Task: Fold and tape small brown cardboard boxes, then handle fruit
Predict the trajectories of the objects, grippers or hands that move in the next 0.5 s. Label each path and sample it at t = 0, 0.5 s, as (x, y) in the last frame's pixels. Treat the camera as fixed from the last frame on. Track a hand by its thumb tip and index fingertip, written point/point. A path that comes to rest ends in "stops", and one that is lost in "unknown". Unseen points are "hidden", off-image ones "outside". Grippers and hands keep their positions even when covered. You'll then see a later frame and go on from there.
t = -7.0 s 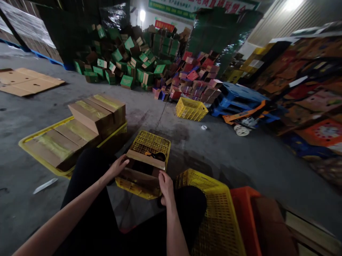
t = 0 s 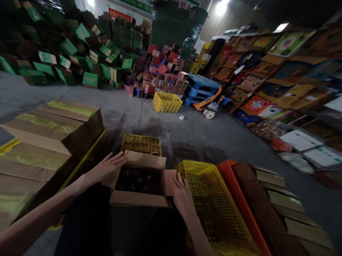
left hand: (115, 168)/(128, 162) (125, 170)/(127, 158)
right hand: (178, 189)/(169, 178) (161, 197)/(168, 177)

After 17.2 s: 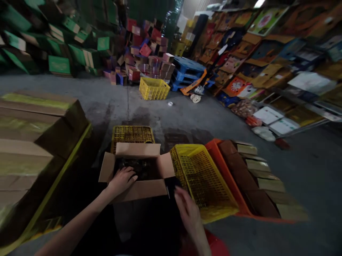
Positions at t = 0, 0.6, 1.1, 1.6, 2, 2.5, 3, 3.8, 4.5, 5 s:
plastic-wrapped dark green fruit: hidden hidden (136, 163) (134, 169) (136, 168) (133, 167) (133, 170) (132, 162) (137, 165) (138, 168)
left hand: (136, 176)/(137, 175) (133, 174)/(134, 166) (130, 158)/(130, 160) (132, 176)/(134, 164) (134, 175)/(135, 161) (135, 158)/(135, 162) (133, 171)/(134, 166) (128, 157)/(130, 151) (128, 155)/(132, 150) (137, 165)/(138, 156)

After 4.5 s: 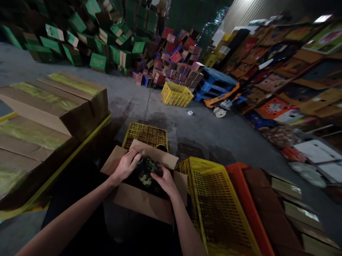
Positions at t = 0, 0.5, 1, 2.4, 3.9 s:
plastic-wrapped dark green fruit: hidden hidden (155, 175) (164, 178) hidden
left hand: (139, 154)/(144, 150) (147, 168)/(149, 159) (145, 163)/(147, 155) (143, 157)/(145, 154) (139, 166)/(143, 163)
right hand: (152, 172)/(153, 163) (154, 184)/(151, 171) (156, 176)/(152, 166) (168, 182)/(163, 171) (164, 177)/(164, 162)

